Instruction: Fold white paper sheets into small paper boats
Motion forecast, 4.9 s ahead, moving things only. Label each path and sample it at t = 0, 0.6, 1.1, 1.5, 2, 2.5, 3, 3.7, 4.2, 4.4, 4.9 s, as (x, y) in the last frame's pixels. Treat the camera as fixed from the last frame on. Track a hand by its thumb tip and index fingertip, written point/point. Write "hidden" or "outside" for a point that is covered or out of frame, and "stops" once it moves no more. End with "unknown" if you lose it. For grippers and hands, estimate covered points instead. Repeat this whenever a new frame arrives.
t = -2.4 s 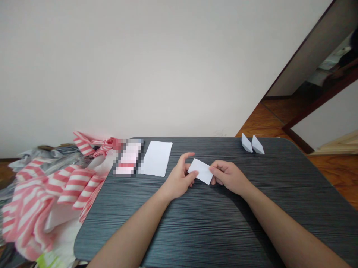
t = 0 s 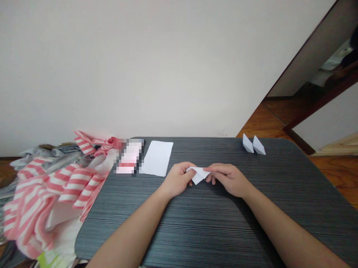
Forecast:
left hand: (197, 171)/(200, 173) (198, 170)/(199, 173) (197, 169)/(200, 171) (200, 171)/(199, 174) (199, 171)/(198, 174) (199, 173)/(199, 175) (200, 174)/(198, 175) (200, 174)/(199, 175) (203, 174)/(204, 179) (203, 173)/(204, 181) (201, 173)/(203, 181)
right hand: (213, 173)/(203, 171) (212, 171)/(204, 167) (213, 172)/(203, 169) (212, 172)/(202, 169) (210, 171)/(206, 173) (210, 169)/(209, 178) (210, 169)/(210, 178) (209, 169)/(209, 179) (207, 172)/(208, 180) stops

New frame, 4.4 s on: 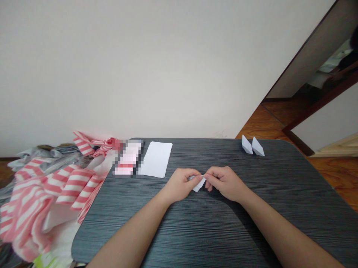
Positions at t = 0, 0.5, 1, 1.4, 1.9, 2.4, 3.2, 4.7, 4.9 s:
left hand: (202, 176)/(204, 184) (201, 175)/(202, 184) (199, 174)/(199, 183) (197, 172)/(199, 182) (200, 175)/(200, 185) (200, 174)/(199, 184) (202, 176)/(207, 175) (202, 180)/(203, 183) (203, 180)/(204, 184)
right hand: (205, 176)/(206, 185) (206, 175)/(207, 183) (208, 174)/(209, 182) (209, 173)/(210, 182) (207, 175)/(208, 183) (207, 175)/(209, 185) (209, 170)/(211, 179) (206, 176)/(199, 171) (206, 176)/(206, 177)

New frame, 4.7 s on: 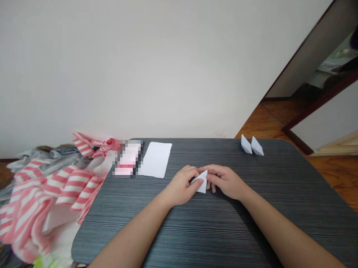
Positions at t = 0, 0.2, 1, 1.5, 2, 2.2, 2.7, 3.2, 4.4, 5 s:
folded white paper: (202, 182) (202, 182) (204, 181) (202, 182) (201, 186) (200, 186) (201, 179) (199, 175) (202, 182) (203, 179)
left hand: (203, 180)/(204, 184) (203, 181)/(204, 184) (202, 180)/(199, 182) (201, 175)/(199, 182) (198, 172)/(196, 182) (198, 171)/(196, 182) (200, 174)/(199, 179) (198, 172)/(196, 178) (201, 178)/(200, 182) (200, 180)/(203, 174)
right hand: (206, 176)/(200, 171) (206, 177)/(207, 177) (205, 176)/(206, 178) (204, 180)/(206, 185) (205, 179)/(206, 186) (205, 180)/(205, 187) (208, 176)/(204, 177) (207, 184)/(204, 177) (208, 175)/(208, 178) (209, 173)/(208, 176)

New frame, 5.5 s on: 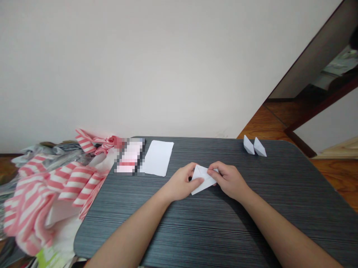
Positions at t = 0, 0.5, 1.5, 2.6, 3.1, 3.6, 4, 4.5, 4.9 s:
folded white paper: (204, 179) (202, 177) (203, 177) (204, 177) (204, 174) (204, 172) (204, 171) (204, 169) (205, 166)
left hand: (204, 180)/(204, 175) (202, 179)/(202, 178) (202, 180)/(204, 178) (204, 179)/(207, 181) (201, 175)/(200, 180) (199, 172)/(200, 179) (198, 171)/(199, 180) (196, 167)/(200, 173) (195, 166)/(198, 169)
right hand: (209, 172)/(209, 174) (206, 178)/(205, 169) (208, 174)/(210, 186) (207, 177)/(209, 186) (209, 174)/(211, 183) (210, 172)/(212, 180) (210, 171)/(213, 179) (213, 168)/(214, 175) (215, 165)/(214, 173)

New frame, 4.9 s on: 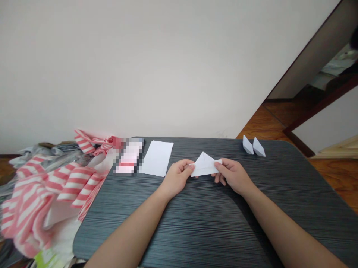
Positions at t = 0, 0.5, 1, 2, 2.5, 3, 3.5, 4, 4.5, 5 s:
folded white paper: (205, 165) (206, 170) (207, 170) (204, 172) (202, 174) (202, 171) (200, 171) (200, 171) (200, 167) (202, 164)
left hand: (195, 165)/(198, 168) (194, 165)/(195, 162) (200, 172)/(204, 169) (198, 171)/(198, 171) (199, 172)/(198, 176) (198, 169)/(199, 171) (198, 169)/(198, 172) (198, 170)/(199, 173) (205, 182)/(202, 171) (200, 171)/(202, 175)
right hand: (215, 164)/(214, 172) (216, 167)/(210, 160) (214, 165)/(212, 166) (210, 172)/(208, 171) (210, 172)/(205, 169) (216, 169)/(210, 168) (210, 179)/(203, 175) (210, 177)/(204, 177) (212, 170)/(207, 173) (212, 169)/(208, 171)

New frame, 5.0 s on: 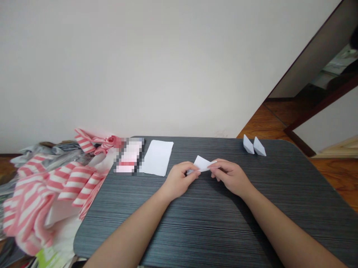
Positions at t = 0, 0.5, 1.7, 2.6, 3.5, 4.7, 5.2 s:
left hand: (200, 172)/(202, 175) (198, 171)/(198, 173) (201, 175)/(199, 170) (203, 176)/(199, 171) (205, 180)/(203, 170) (201, 174)/(200, 173) (203, 177)/(204, 182)
right hand: (212, 169)/(207, 171) (212, 169)/(209, 171) (209, 173)/(208, 178) (208, 174)/(209, 182) (208, 174)/(210, 181) (211, 170)/(213, 179) (207, 175)/(208, 183)

